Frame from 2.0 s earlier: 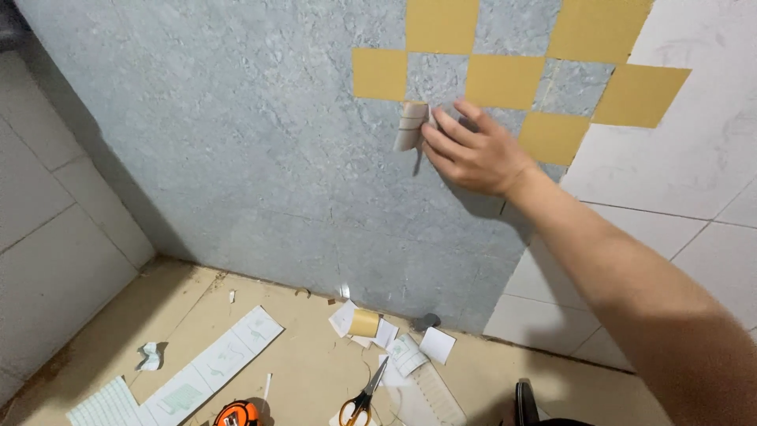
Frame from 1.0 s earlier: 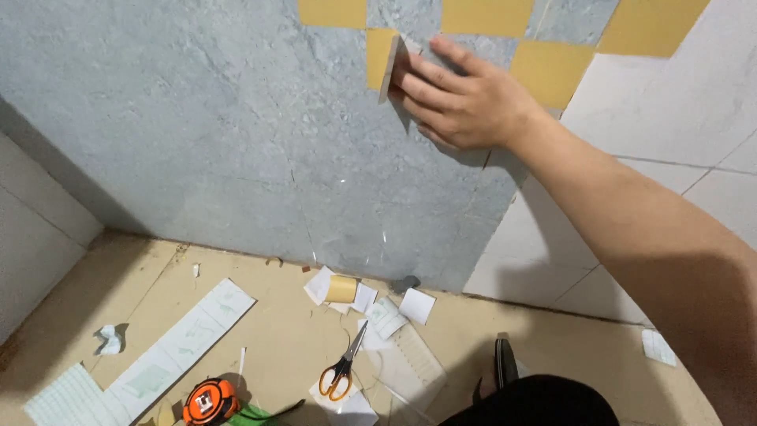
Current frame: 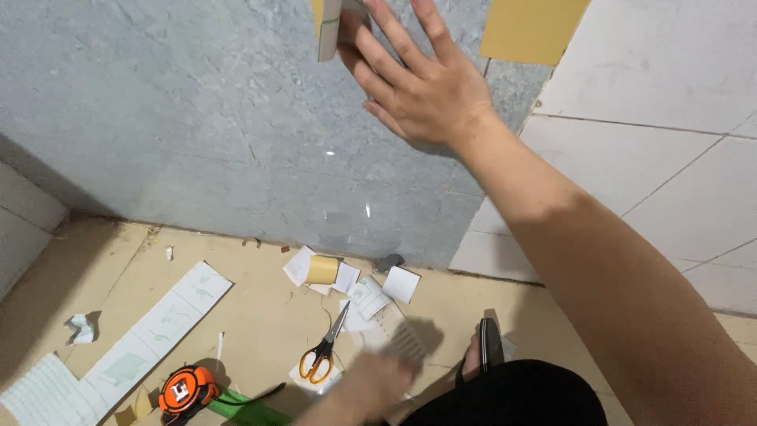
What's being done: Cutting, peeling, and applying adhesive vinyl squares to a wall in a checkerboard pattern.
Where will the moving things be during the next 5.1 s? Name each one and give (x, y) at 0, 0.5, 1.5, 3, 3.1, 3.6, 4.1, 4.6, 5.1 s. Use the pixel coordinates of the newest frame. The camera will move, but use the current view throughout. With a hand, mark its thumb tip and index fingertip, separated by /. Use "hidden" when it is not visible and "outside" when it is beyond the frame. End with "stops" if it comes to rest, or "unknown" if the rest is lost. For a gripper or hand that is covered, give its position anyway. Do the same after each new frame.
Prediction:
yellow vinyl square with paper backing: (330, 24) (336, 18) (346, 40) (346, 36) (339, 38) (325, 40) stops
white plastic scraper: (392, 337) (392, 338) (291, 46) (291, 63) (291, 63) (292, 71) (273, 63) (297, 76) (293, 75)
left hand: (405, 356)/(417, 338) (413, 324)/(410, 312) (291, 50)/(236, 27) (292, 67)/(239, 57) (291, 65)/(239, 62) (291, 69)/(243, 64) (282, 67)/(235, 66) (294, 75)/(244, 71) (295, 75)/(243, 70)
right hand: (365, 90)/(348, 47) (360, 97)/(344, 48) (382, 111)/(354, 67) (384, 109)/(354, 65) (383, 107)/(351, 62) (382, 107)/(349, 63) stops

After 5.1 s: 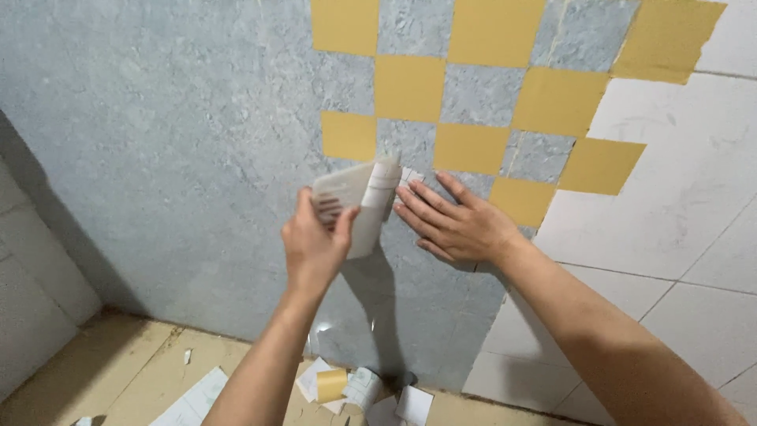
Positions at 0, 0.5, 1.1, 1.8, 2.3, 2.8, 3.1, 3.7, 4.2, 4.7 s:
white plastic scraper: (354, 206) (344, 199) (359, 211) (358, 205) (352, 201) (338, 198) (347, 203) (362, 213) (353, 208) (348, 197)
left hand: (358, 207)/(323, 201) (354, 206)/(320, 203) (360, 211)/(332, 207) (358, 208)/(325, 205) (359, 207)/(331, 203) (342, 201)/(308, 197) (353, 208)/(322, 207) (358, 216)/(335, 212) (356, 211)/(327, 208) (355, 206)/(326, 201)

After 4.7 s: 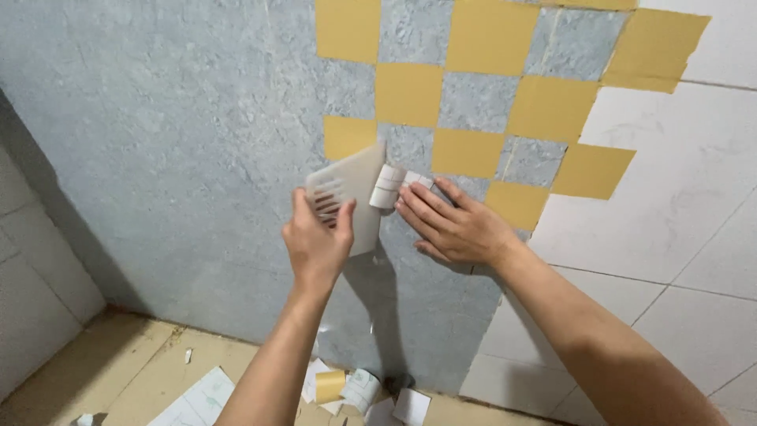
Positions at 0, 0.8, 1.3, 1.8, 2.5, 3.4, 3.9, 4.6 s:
yellow vinyl square with paper backing: (389, 187) (393, 187) (391, 185) (391, 186) (402, 179) stops
white plastic scraper: (350, 198) (366, 203) (351, 203) (323, 196) (340, 209) (343, 202) (338, 217) (340, 211)
left hand: (357, 206)/(329, 201) (363, 208)/(337, 203) (355, 209)/(327, 204) (321, 198)/(302, 198) (363, 224)/(379, 205) (364, 216)/(378, 195) (361, 232)/(375, 214) (359, 225)/(377, 207)
right hand: (413, 238)/(397, 201) (412, 238)/(399, 200) (412, 238)/(399, 201) (412, 238)/(395, 203) (414, 242)/(392, 219) (415, 239)/(392, 217) (415, 237)/(397, 215) (415, 234)/(398, 210)

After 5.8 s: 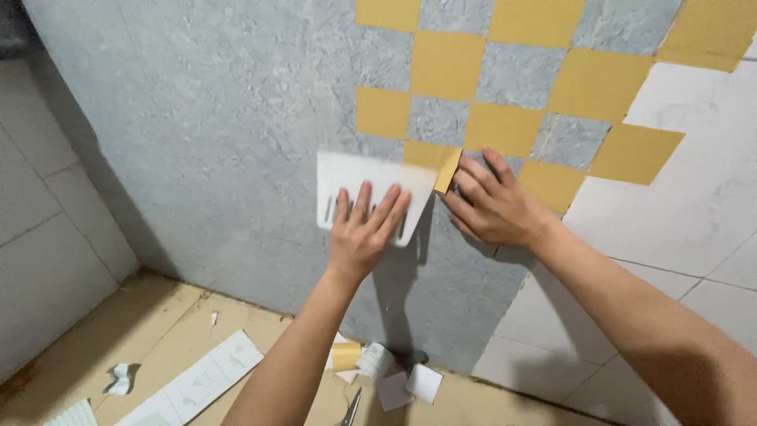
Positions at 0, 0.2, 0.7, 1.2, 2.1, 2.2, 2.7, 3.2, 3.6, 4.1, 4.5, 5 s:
white plastic scraper: (373, 194) (369, 190) (369, 176) (370, 181) (375, 192) (366, 204) (366, 208) (359, 219) (397, 176) (400, 176) (393, 173) (402, 173)
left hand: (384, 208)/(410, 193) (381, 201)/(407, 184) (384, 192)/(409, 174) (389, 196)/(413, 179) (395, 209)/(412, 191) (390, 217)/(406, 199) (387, 221)/(405, 204) (372, 230)/(387, 213) (389, 179)/(359, 154) (388, 178)/(362, 153) stops

